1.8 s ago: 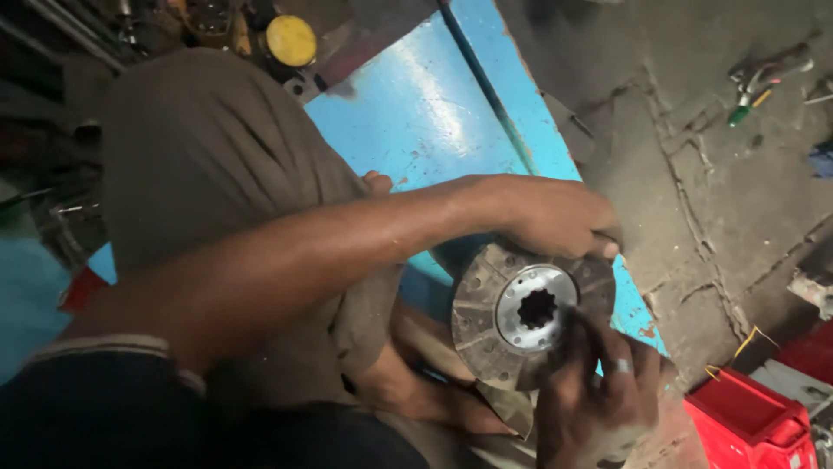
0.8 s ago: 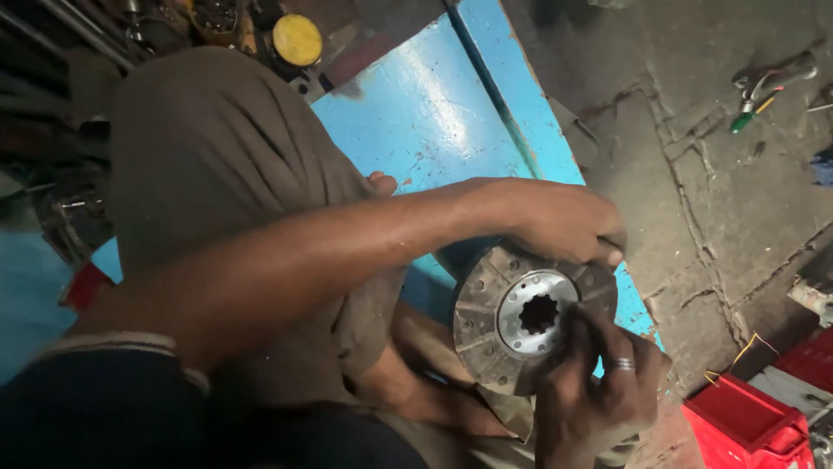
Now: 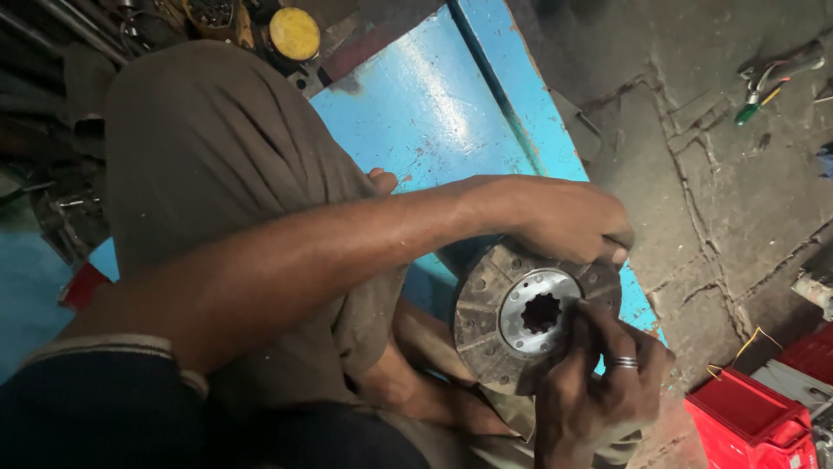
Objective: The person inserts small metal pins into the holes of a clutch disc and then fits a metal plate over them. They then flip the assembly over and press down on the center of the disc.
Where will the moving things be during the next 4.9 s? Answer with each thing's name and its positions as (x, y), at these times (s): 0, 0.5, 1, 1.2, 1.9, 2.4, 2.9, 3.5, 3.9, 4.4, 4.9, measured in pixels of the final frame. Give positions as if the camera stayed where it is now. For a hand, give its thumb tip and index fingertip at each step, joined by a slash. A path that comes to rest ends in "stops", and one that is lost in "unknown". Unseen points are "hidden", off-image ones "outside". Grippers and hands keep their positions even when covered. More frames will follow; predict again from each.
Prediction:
small folded piece of grey sandpaper: (569, 310) (565, 317) (563, 307) (564, 314) (565, 312) (552, 307) (582, 303) (546, 308) (503, 317) (517, 312) (525, 312)
left hand: (621, 263)/(609, 256) (618, 263)/(610, 259) (618, 264)/(611, 260) (619, 260)/(614, 254) (621, 264)/(623, 257) (621, 267)/(619, 256) (626, 266)/(635, 260) (623, 271)/(615, 265) stops
right hand: (579, 312)/(581, 311) (577, 321)/(580, 318) (581, 320)/(582, 305) (571, 333)/(581, 302) (570, 323)/(583, 297) (567, 317)/(576, 294) (550, 328)/(562, 291) (535, 336)/(546, 302) (545, 329)/(557, 296) (505, 348)/(541, 298) (518, 344)/(533, 301)

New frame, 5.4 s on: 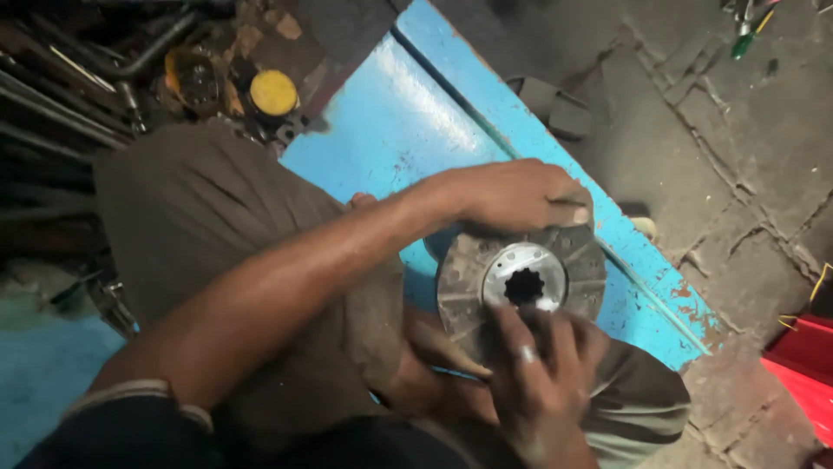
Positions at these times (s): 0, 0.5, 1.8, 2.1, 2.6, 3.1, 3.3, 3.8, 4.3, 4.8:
small folded piece of grey sandpaper: (492, 322) (509, 334) (509, 330) (507, 307) (507, 296) (501, 310) (528, 265) (501, 305) (490, 319) (647, 349)
left hand: (583, 225)/(592, 221) (584, 222)/(588, 217) (594, 225)/(592, 224) (601, 228)/(599, 229) (592, 226)/(591, 227) (596, 224)/(596, 224) (591, 230)/(590, 231) (592, 218)/(585, 220) (593, 229)/(589, 225) (584, 229)/(587, 227)
right hand: (507, 348)/(505, 301) (524, 364)/(514, 316) (508, 341)/(513, 304) (517, 329)/(507, 290) (517, 300)/(514, 290) (516, 306)/(520, 281) (519, 312)/(531, 279) (515, 313)/(515, 286) (520, 325)/(529, 284) (655, 363)/(665, 355)

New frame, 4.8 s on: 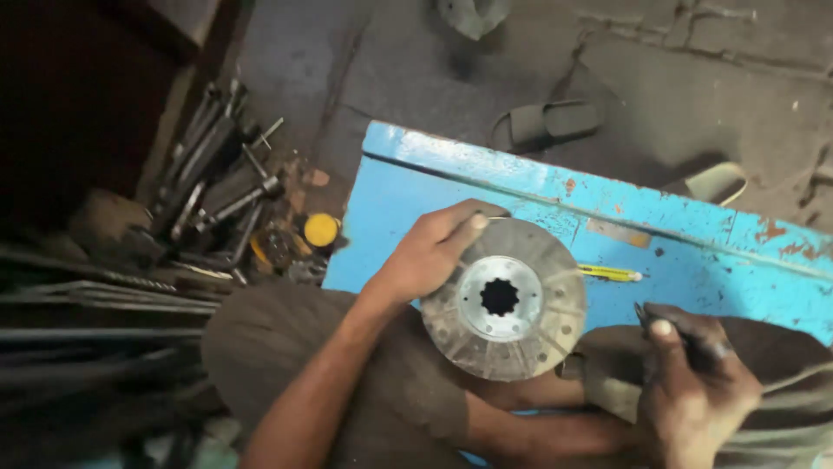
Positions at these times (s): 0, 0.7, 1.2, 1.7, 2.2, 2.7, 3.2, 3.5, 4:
round clutch disc with silver hub: (498, 297) (524, 292) (535, 290) (542, 286) (512, 294) stops
small folded piece of grey sandpaper: (646, 317) (623, 313) (618, 310) (627, 306) (627, 308) (610, 305) (623, 313) (605, 309) (615, 336)
left hand: (493, 230)/(509, 224) (538, 347)/(521, 239) (569, 382)/(571, 291) (571, 382)/(592, 329) (553, 457)/(591, 421) outside/(488, 438) outside/(526, 448) outside/(525, 459) outside
right hand: (661, 329)/(668, 316) (633, 323)/(632, 312) (626, 314)/(623, 304) (647, 310)/(627, 302) (639, 312)/(628, 304) (628, 307)/(616, 303) (638, 316)/(627, 306) (624, 312)/(613, 304) (621, 349)/(625, 338)

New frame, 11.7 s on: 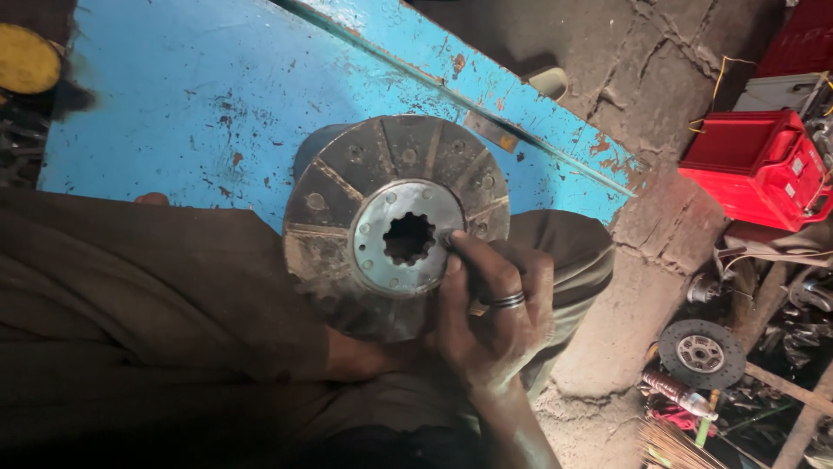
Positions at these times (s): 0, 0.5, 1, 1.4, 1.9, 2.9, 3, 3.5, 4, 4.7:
small folded piece of grey sandpaper: (448, 241) (433, 251) (431, 250) (432, 259) (411, 289) (426, 273) (415, 278) (404, 293) (405, 297) (425, 247)
right hand: (459, 257)/(465, 235) (445, 272)/(455, 251) (441, 261)/(443, 242) (452, 271)/(447, 247) (431, 302)/(416, 277) (435, 300)/(423, 266) (435, 306)/(434, 266) (437, 308)/(423, 269) (438, 298)/(427, 273) (436, 283)/(429, 250)

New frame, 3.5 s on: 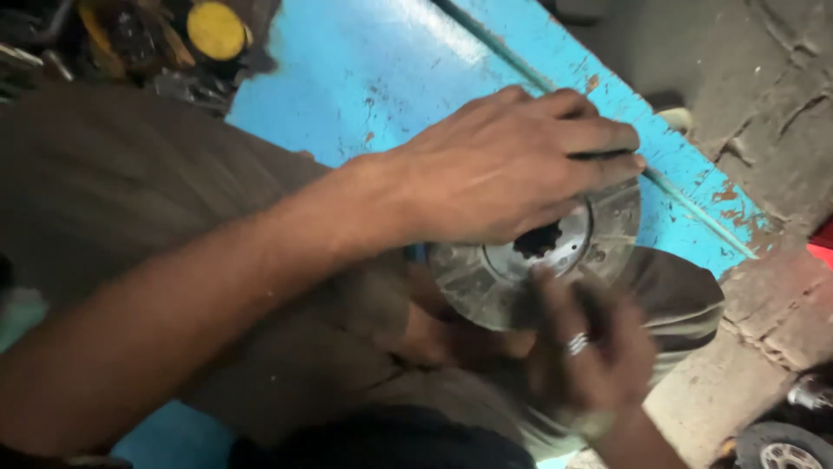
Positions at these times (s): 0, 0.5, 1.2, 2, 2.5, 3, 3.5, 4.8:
round clutch disc with silver hub: (536, 234) (533, 238) (531, 243) (532, 235) (522, 242) (522, 243) (519, 250) (533, 238)
small folded piece of grey sandpaper: (532, 283) (530, 288) (562, 245) (567, 266) (554, 255) (547, 234) (553, 269) (677, 222)
left hand: (555, 209)/(619, 167) (557, 219)/(620, 172) (541, 205)/(615, 174) (527, 193)/(621, 166) (528, 209)/(628, 165) (519, 211)/(625, 192) (524, 197)/(614, 183) (490, 130)/(511, 119)
right hand: (559, 305)/(560, 263) (558, 297)/(561, 268) (562, 282)/(571, 246) (568, 276)/(587, 251) (572, 269)/(573, 241) (563, 269)/(571, 231) (570, 282)/(574, 241) (698, 232)/(701, 211)

